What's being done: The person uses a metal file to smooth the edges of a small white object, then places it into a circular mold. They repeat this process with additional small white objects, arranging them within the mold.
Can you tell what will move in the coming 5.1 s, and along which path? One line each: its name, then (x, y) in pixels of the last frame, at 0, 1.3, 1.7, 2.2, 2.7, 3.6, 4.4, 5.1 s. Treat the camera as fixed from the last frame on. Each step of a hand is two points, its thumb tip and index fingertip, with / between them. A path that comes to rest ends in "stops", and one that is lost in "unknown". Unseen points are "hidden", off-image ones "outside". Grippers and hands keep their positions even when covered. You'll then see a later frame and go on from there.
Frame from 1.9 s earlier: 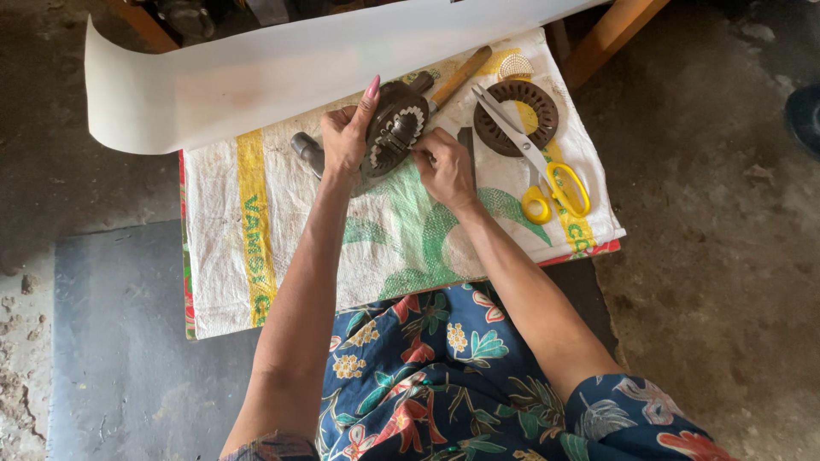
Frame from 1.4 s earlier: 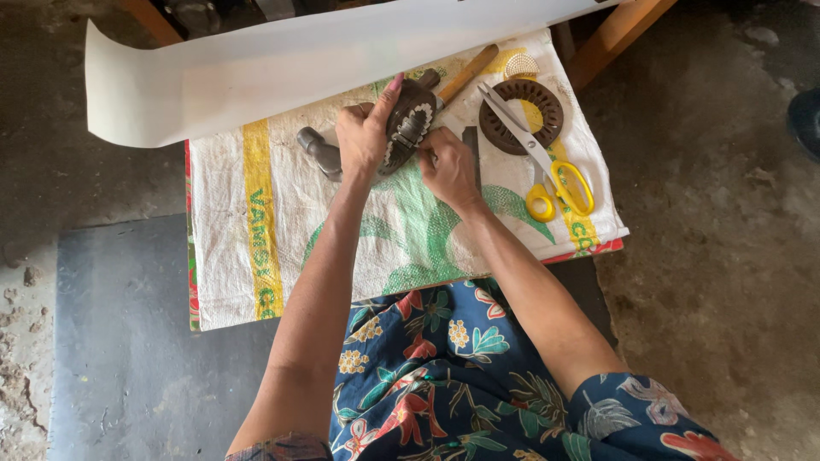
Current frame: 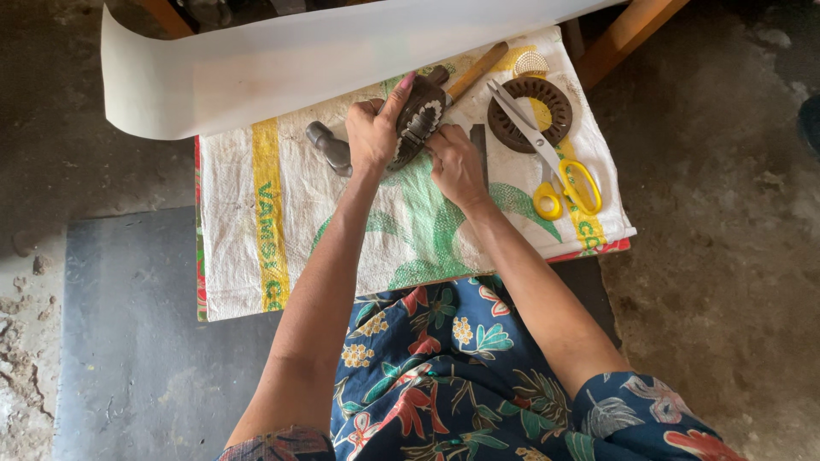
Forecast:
left hand: (407, 81)/(389, 133) (407, 82)/(392, 131) (405, 83)/(393, 132) (406, 82)/(398, 125) (407, 82)/(404, 115) (403, 83)/(399, 90) (410, 79)/(403, 107) (408, 80)/(413, 88)
right hand: (440, 149)/(429, 143) (438, 147)/(434, 149) (432, 146)/(434, 147) (424, 158)/(435, 142) (430, 151)/(430, 158) (432, 151)/(431, 161) (429, 152)/(430, 159) (425, 152)/(428, 160)

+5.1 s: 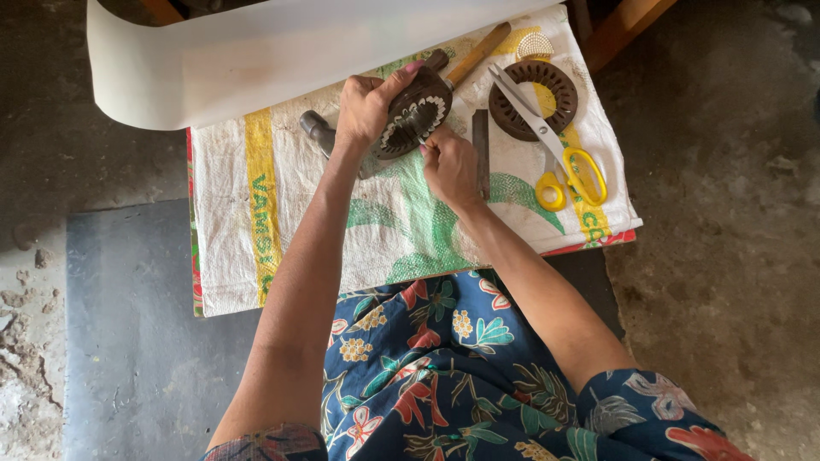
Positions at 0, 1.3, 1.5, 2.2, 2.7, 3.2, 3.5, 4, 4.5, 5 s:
left hand: (409, 70)/(414, 78) (410, 63)/(407, 93) (407, 65)/(409, 86) (413, 65)/(411, 94) (411, 63)/(413, 81) (408, 61)/(410, 81) (408, 63)/(412, 67) (412, 60)/(412, 82) (410, 61)/(404, 79) (412, 57)/(405, 89)

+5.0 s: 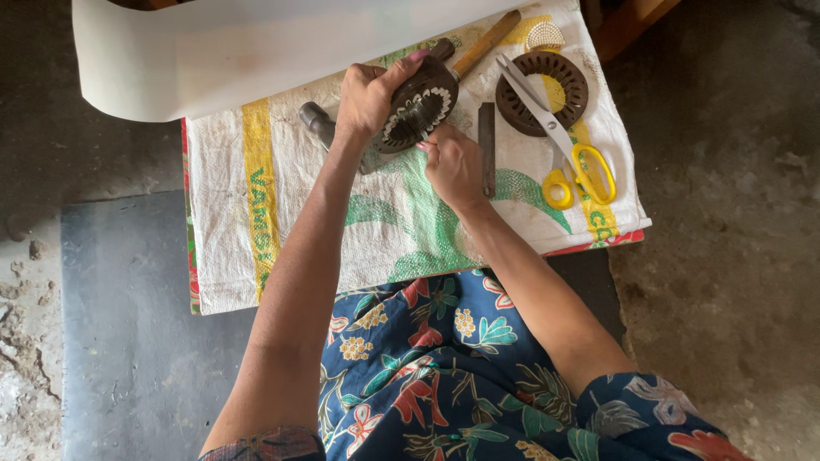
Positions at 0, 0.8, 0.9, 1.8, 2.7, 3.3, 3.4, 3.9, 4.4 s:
right hand: (432, 135)/(434, 144) (424, 140)/(449, 137) (421, 142)/(453, 126) (416, 153)/(449, 90) (419, 142)/(448, 95) (415, 147)/(448, 94) (419, 146)/(448, 97) (421, 143)/(447, 101) (427, 134)/(450, 96)

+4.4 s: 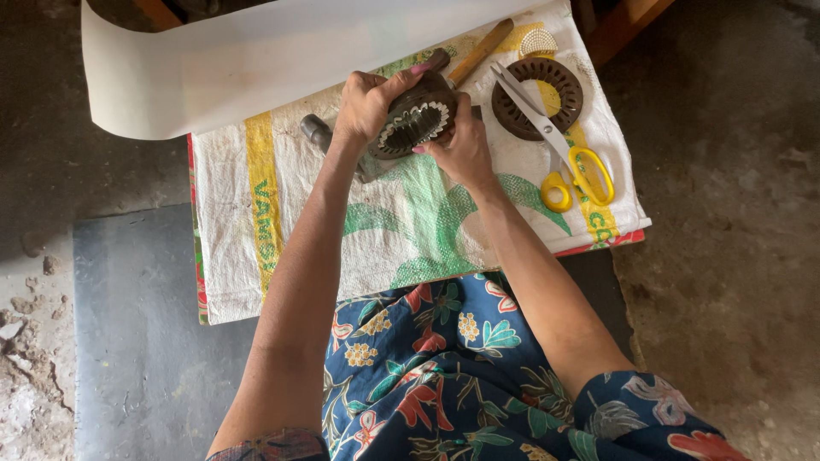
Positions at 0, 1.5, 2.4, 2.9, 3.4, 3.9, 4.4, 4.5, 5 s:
round metal stator with white slot liners: (415, 117) (415, 117) (414, 115) (415, 117) (418, 117) (433, 118) stops
left hand: (410, 75)/(403, 95) (416, 72)/(406, 104) (413, 72)/(405, 96) (411, 74)/(400, 104) (407, 70)/(399, 117) (470, 79)/(442, 105) (481, 82)/(453, 110) stops
right hand: (421, 136)/(443, 99) (428, 151)/(426, 144) (435, 136)/(446, 128) (420, 149)/(433, 119) (426, 145)/(447, 104) (456, 122)/(463, 97) (460, 121)/(469, 98) (458, 123)/(467, 101) (455, 127)/(462, 110)

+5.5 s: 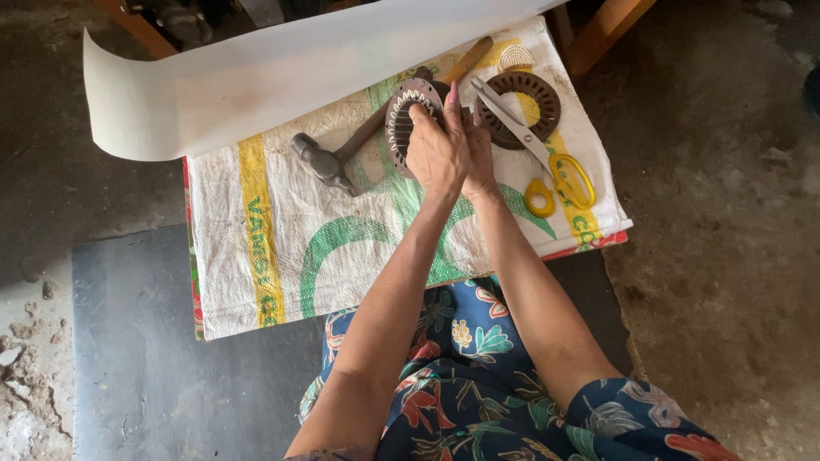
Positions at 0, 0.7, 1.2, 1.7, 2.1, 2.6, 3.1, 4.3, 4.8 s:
round metal stator with white slot liners: (420, 127) (399, 134) stops
left hand: (453, 95)/(432, 123) (377, 103)/(391, 109) (375, 103)/(385, 100) (380, 93)/(391, 110) (378, 93)/(391, 109) (381, 94)/(391, 97) (378, 95)/(389, 91) (380, 93)/(392, 96) (378, 94)/(392, 99)
right hand: (445, 128)/(436, 125) (473, 114)/(430, 129) (421, 139)/(424, 140) (411, 149)/(417, 142) (412, 154)/(416, 149) (415, 152)/(414, 150) (414, 152)/(413, 151) (411, 164)/(406, 161) (412, 165)/(406, 163)

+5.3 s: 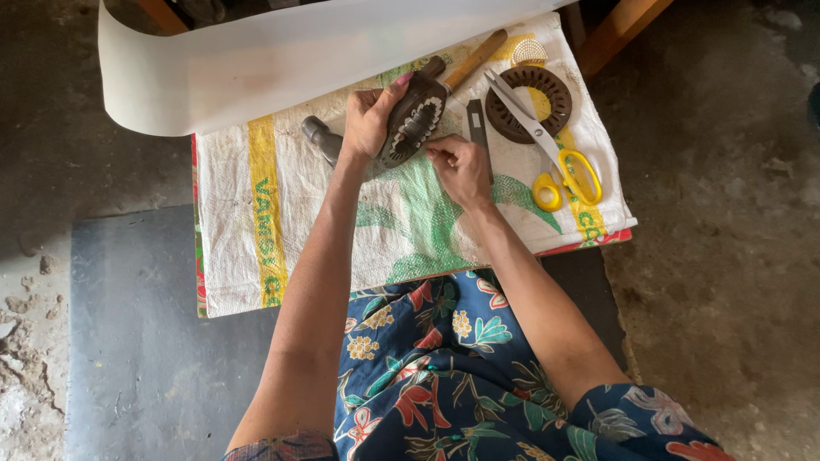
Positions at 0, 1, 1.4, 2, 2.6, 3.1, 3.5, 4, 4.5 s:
flat dark metal file: (479, 141) (479, 141) (479, 141) (479, 141) (479, 141) (475, 122) (470, 122) (466, 126) (473, 124)
left hand: (399, 83)/(407, 78) (399, 83)/(407, 79) (399, 82)/(408, 79) (400, 80)/(407, 77) (405, 75)/(412, 77) (404, 73)/(410, 84) (401, 80)/(407, 70) (442, 55)/(409, 67) (431, 67)/(391, 73)
right hand: (432, 151)/(428, 150) (428, 151)/(424, 148) (426, 153)/(420, 146) (425, 154)/(422, 155) (463, 136)/(471, 126) (460, 142)/(474, 133) stops

